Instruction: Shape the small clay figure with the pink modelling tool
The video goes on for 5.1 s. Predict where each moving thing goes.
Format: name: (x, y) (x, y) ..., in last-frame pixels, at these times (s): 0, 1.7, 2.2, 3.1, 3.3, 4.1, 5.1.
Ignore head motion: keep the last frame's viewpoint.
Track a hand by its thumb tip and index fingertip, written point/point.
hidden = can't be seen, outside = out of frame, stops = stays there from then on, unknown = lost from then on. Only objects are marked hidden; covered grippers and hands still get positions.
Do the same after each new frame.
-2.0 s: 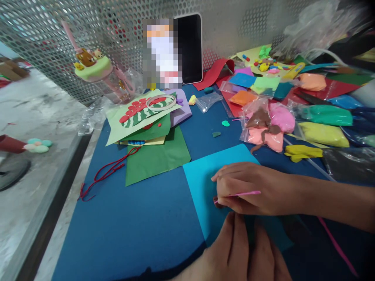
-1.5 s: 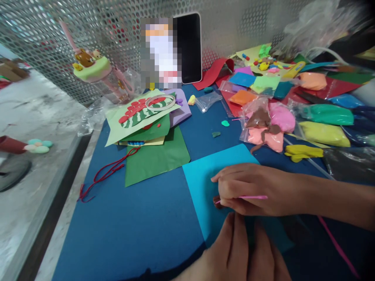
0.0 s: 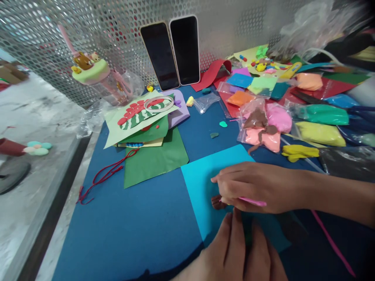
pink plastic modelling tool: (243, 199) (234, 203) (235, 209) (239, 209) (241, 205) (243, 210) (245, 225)
right hand: (228, 199)/(237, 214) (219, 205)/(227, 216) (217, 205)/(223, 218) (221, 206)/(223, 216) (224, 209)/(228, 218) (226, 209)/(226, 216) (226, 213)/(225, 220)

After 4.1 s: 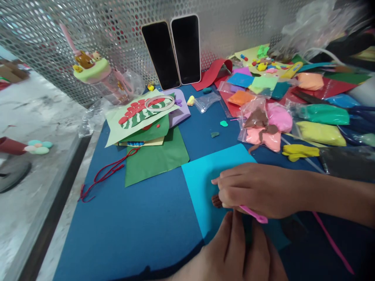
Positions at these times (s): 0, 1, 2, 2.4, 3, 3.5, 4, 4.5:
pink plastic modelling tool: (244, 208) (245, 223) (233, 169) (225, 171) (223, 173) (229, 174) (233, 181) (236, 182)
left hand: (263, 274)/(267, 241) (259, 263)/(268, 241) (266, 275)/(269, 241) (263, 272)/(271, 242) (265, 272)/(272, 247) (261, 271)/(270, 243) (265, 270)/(270, 240) (262, 267)/(271, 242)
right hand: (226, 207)/(227, 214) (226, 211)/(225, 218) (221, 184)/(224, 186) (217, 185)/(219, 188) (216, 188)/(219, 189) (222, 192)/(223, 192) (226, 194)/(226, 196) (228, 195)/(226, 198)

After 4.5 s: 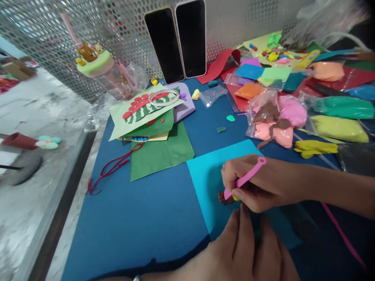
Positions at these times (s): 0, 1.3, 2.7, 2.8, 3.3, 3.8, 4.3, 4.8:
pink plastic modelling tool: (244, 179) (255, 196) (238, 166) (238, 167) (241, 164) (250, 184) (254, 186) (257, 191)
left hand: (272, 265)/(280, 240) (275, 261)/(279, 237) (273, 270)/(280, 238) (274, 271)/(280, 238) (274, 272)/(280, 238) (277, 265)/(280, 239) (279, 272)/(278, 239) (276, 265)/(282, 240)
right hand: (235, 192)/(234, 195) (242, 199)/(242, 209) (230, 181)/(230, 182) (230, 181)/(230, 182) (233, 179)/(234, 181) (241, 190)/(236, 198) (240, 190)/(241, 201) (246, 195)/(247, 206)

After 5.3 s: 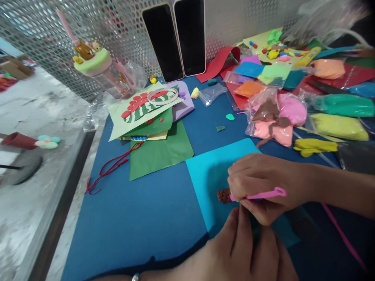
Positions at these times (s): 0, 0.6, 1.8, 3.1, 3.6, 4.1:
pink plastic modelling tool: (258, 196) (254, 174) (243, 174) (253, 172) (250, 187) hidden
left hand: (277, 261)/(280, 238) (274, 269)/(278, 239) (272, 264)/(277, 238) (277, 273)/(276, 242) (277, 272)/(276, 241) (288, 260)/(264, 220)
right hand: (243, 195)/(248, 206) (243, 186)/(239, 190) (240, 183)/(235, 188) (241, 184)/(240, 187) (241, 188)/(243, 199) unknown

